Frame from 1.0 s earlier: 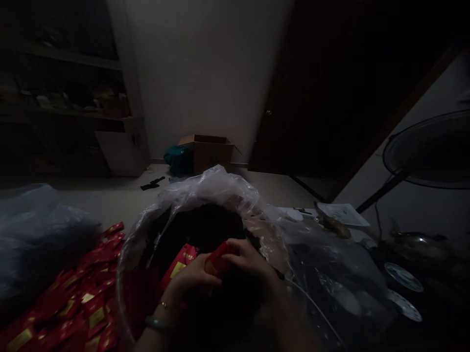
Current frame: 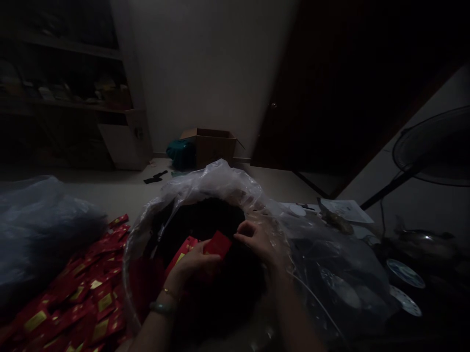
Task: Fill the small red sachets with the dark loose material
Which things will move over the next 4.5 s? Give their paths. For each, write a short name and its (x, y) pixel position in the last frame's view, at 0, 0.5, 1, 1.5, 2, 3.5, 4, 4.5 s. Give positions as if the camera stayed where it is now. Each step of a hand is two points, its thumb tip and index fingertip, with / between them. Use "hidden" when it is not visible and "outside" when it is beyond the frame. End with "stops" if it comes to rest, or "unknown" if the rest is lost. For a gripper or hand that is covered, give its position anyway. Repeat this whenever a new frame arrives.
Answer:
red sachet with gold label: (215, 251) (216, 249) (218, 249) (222, 247) (224, 246) (216, 264) stops
black corded handheld heat sealer: hidden (267, 257) (267, 257) (267, 257) (267, 257) (267, 257) (258, 254) (243, 245)
left hand: (222, 258)/(222, 248) (223, 265)/(224, 246) (224, 269)/(225, 245) (220, 273)/(222, 258) (225, 266)/(228, 259) (214, 239)/(218, 242) (213, 236)/(222, 237) unknown
right hand: (233, 237)/(237, 235) (225, 237)/(227, 235) (223, 239)/(228, 243) (230, 231)/(236, 239) (228, 250)/(223, 242) (221, 237)/(221, 244) (249, 255)/(248, 243) (234, 248)/(232, 234)

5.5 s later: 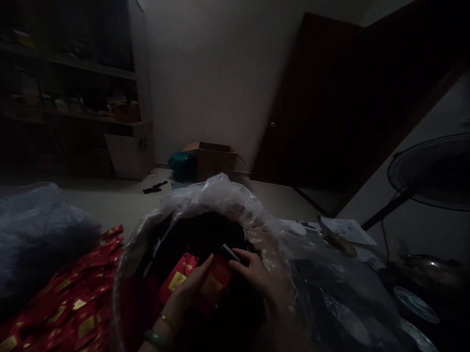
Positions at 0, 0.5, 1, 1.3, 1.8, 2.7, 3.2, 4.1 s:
red sachet with gold label: (214, 284) (212, 286) (213, 289) (213, 288) (223, 283) (217, 293) (245, 270) hidden
red sachet with gold label: (178, 278) (178, 278) (178, 278) (178, 278) (178, 278) (178, 278) (186, 274) (197, 268)
black corded handheld heat sealer: (240, 262) (237, 264) (236, 264) (235, 262) (244, 258) (258, 279) stops
left hand: (212, 252)/(225, 275) (216, 258)/(221, 274) (216, 259)/(225, 276) (216, 259)/(226, 276) (218, 267)/(225, 270) (221, 265)/(220, 269) (198, 256)/(197, 258) (198, 270)/(204, 251)
right hand: (229, 262)/(227, 250) (229, 266)/(226, 254) (228, 264)/(226, 254) (228, 263)/(224, 254) (237, 255)/(235, 248) (227, 268)/(226, 272) (250, 252)/(253, 255) (217, 268)/(215, 248)

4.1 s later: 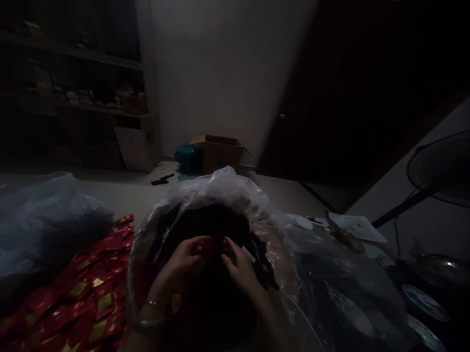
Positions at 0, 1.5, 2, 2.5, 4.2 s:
red sachet with gold label: (205, 254) (221, 262) (224, 267) (224, 260) (224, 275)
left hand: (206, 257)/(212, 240) (223, 252)/(226, 248) unknown
right hand: (223, 256)/(221, 238) (230, 251)/(229, 256) (228, 256)/(231, 264) (227, 266)/(226, 264) (216, 294)/(220, 291)

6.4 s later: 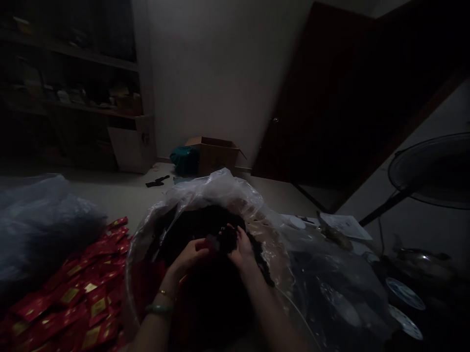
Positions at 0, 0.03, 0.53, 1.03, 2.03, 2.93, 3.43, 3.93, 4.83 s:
red sachet with gold label: (205, 251) (205, 251) (206, 247) (199, 244) (204, 249) (208, 256) (216, 252) (214, 262) (212, 271)
left hand: (212, 250)/(215, 248) (213, 251)/(216, 249) (215, 250)/(215, 243) (209, 240)/(206, 234) (212, 255)/(215, 238) (205, 248)/(211, 240) (217, 257)/(221, 251) (222, 260)/(223, 256) (218, 244)/(217, 250)
right hand: (233, 225)/(227, 226) (234, 225)/(228, 225) (238, 215)/(219, 216) (233, 234)/(228, 233) (233, 243)/(228, 240) (213, 241)/(211, 240) (218, 238)/(219, 241) (220, 243)/(225, 246) (219, 247)/(221, 249)

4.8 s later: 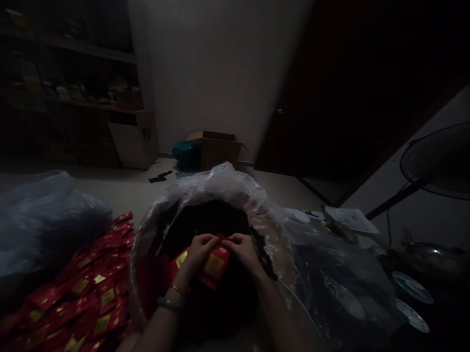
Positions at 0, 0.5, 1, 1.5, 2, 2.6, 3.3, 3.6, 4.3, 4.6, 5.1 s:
red sachet with gold label: (214, 265) (214, 254) (216, 255) (219, 266) (218, 259) (218, 262) (221, 260) (222, 260) (219, 272) (228, 262) (185, 204)
black corded handheld heat sealer: (263, 257) (259, 254) (255, 243) (235, 247) (243, 240) (240, 242) (251, 241) (256, 255) stops
left hand: (220, 239)/(219, 244) (220, 240)/(221, 239) (224, 257)/(226, 247) (226, 268)/(228, 255) (218, 234)/(231, 248) (220, 239)/(231, 252) (224, 241)/(233, 251) (224, 246)/(230, 247) (225, 243)/(225, 252) (220, 238)/(223, 240) (191, 257)/(188, 252)
right hand: (221, 241)/(223, 243) (243, 242)/(244, 230) (251, 233)/(246, 236) (229, 252)/(226, 243) (233, 242)/(234, 232) (232, 245)/(230, 235) (242, 244)/(241, 237) (244, 240)/(239, 243) (232, 250)/(232, 252) (241, 247)/(241, 249) (246, 242)/(245, 218)

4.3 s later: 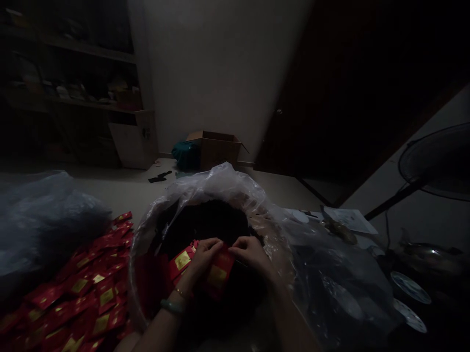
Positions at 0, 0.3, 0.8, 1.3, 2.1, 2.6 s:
red sachet with gold label: (218, 272) (227, 262) (184, 204) hidden hidden hidden
red sachet with gold label: (183, 260) (183, 260) (183, 260) (183, 260) (213, 258) (213, 259)
left hand: (224, 244)/(224, 252) (219, 238)/(222, 241) (190, 257)/(187, 252) (191, 235)/(190, 232) (216, 248)/(216, 242) (218, 249)/(217, 245)
right hand: (231, 250)/(231, 252) (240, 248)/(240, 249) (245, 242)/(244, 218) (237, 263)/(236, 271) (225, 243)/(219, 230) (226, 242)/(222, 226)

